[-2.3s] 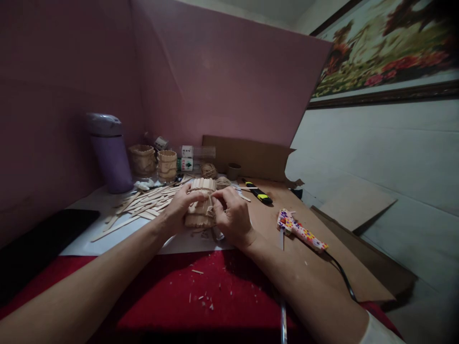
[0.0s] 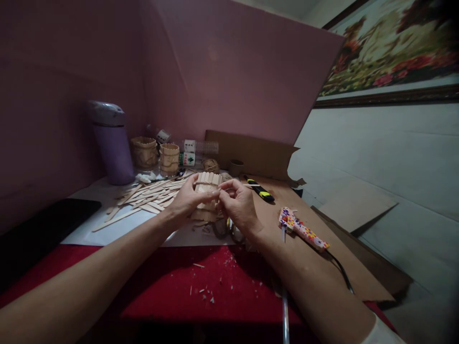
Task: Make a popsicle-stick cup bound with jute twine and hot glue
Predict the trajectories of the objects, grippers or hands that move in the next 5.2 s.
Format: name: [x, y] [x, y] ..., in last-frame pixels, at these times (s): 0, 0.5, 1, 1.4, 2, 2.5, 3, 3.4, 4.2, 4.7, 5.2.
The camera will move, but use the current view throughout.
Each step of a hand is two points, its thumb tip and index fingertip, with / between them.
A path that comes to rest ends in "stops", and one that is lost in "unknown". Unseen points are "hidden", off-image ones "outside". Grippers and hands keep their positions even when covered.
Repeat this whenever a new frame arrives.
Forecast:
left hand: [222, 191]/[210, 178] [220, 190]/[208, 178] [215, 189]/[206, 179] [212, 191]/[205, 180] [213, 188]/[205, 181] [211, 188]/[203, 182] [208, 183]/[205, 183] [212, 187]/[205, 181] [209, 185]/[203, 180] stops
right hand: [218, 191]/[220, 190] [216, 189]/[217, 192] [216, 187]/[217, 192] [213, 193]/[213, 198] [215, 193]/[210, 195] [215, 196]/[207, 195] [215, 195]/[206, 194] [215, 197]/[206, 195] [216, 199]/[204, 193] [217, 196]/[210, 192] [214, 197]/[205, 194]

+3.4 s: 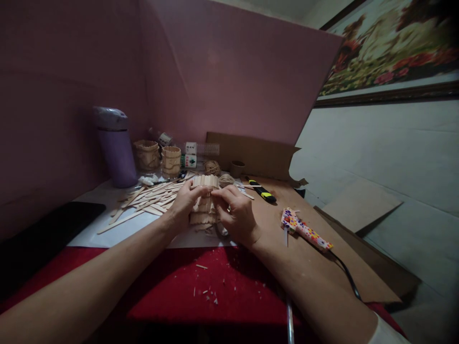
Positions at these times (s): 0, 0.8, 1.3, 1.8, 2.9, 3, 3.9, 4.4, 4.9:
popsicle-stick cup bound with twine: [204, 201] [204, 200] [204, 201] [204, 201] [204, 198] [204, 198] [206, 190] [208, 196] [208, 196]
left hand: [214, 188]/[207, 182] [211, 187]/[205, 182] [211, 187]/[206, 181] [210, 184]/[208, 183] [212, 186]/[205, 180] [212, 185]/[204, 178] [216, 186]/[197, 163] [213, 185]/[199, 168] [222, 183]/[200, 170]
right hand: [217, 198]/[209, 197] [218, 200]/[206, 194] [219, 197]/[212, 194] [216, 198]/[207, 195] [214, 192]/[214, 198] [215, 192]/[215, 197] [216, 192]/[217, 195] stops

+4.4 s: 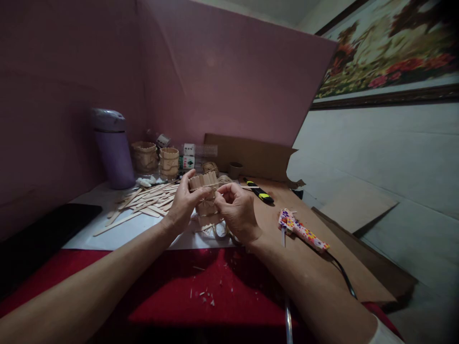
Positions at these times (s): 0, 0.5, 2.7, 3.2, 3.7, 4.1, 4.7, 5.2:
left hand: [210, 187]/[196, 170] [219, 184]/[198, 171] [209, 182]/[194, 170] [209, 184]/[206, 177] [204, 182]/[206, 178] [203, 181]/[206, 181] [201, 181]/[207, 181] [201, 181]/[204, 179]
right hand: [216, 194]/[216, 196] [219, 195]/[216, 197] [214, 191]/[219, 195] [216, 192]/[221, 195] [212, 192]/[218, 195] [211, 191]/[216, 195] [213, 195]/[213, 198] [217, 204]/[210, 204]

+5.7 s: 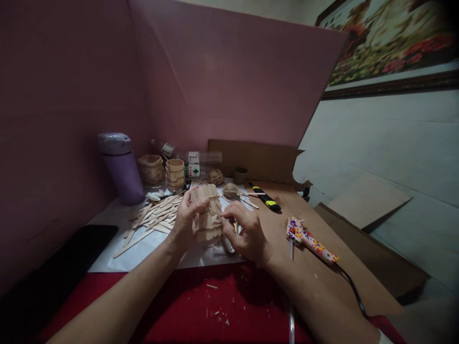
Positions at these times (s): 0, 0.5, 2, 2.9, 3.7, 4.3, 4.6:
popsicle-stick cup bound with twine: [207, 212] [209, 213] [217, 223] [220, 220] stops
left hand: [211, 199]/[203, 188] [213, 200]/[206, 193] [225, 211]/[215, 193] [231, 216]/[223, 199] stops
right hand: [224, 219]/[222, 224] [222, 215]/[224, 224] [223, 215]/[224, 195] [227, 211]/[229, 194] [227, 210]/[226, 195] [228, 210]/[229, 214] [229, 209]/[232, 212]

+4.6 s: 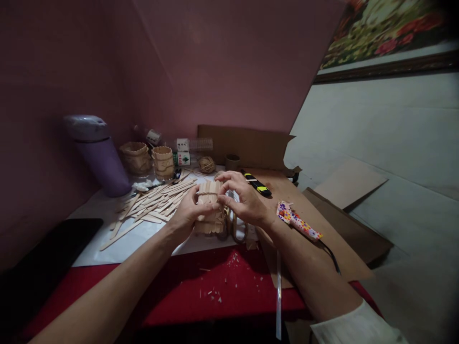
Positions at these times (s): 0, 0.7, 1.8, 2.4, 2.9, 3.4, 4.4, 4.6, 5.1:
left hand: [223, 205]/[213, 186] [219, 200]/[211, 187] [215, 198]/[212, 187] [217, 200]/[211, 183] [213, 199]/[211, 184] [215, 199]/[210, 186] [214, 198]/[214, 188] [218, 199]/[213, 188] [218, 201]/[211, 187]

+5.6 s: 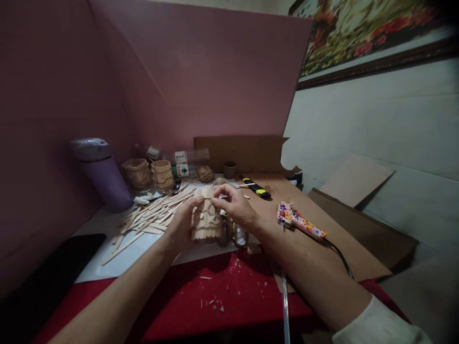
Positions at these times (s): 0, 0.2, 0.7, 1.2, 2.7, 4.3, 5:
popsicle-stick cup bound with twine: [207, 214] [206, 213] [204, 213] [200, 208] [200, 205] [204, 205] [214, 215]
floral-patterned hot glue gun: [298, 221] [298, 221] [298, 221] [298, 221] [298, 221] hidden [266, 208]
left hand: [208, 198]/[214, 197] [211, 198]/[213, 198] [213, 202]/[209, 196] [208, 197]/[203, 188] [208, 197]/[200, 185] [210, 197]/[203, 186] [222, 214]/[216, 195]

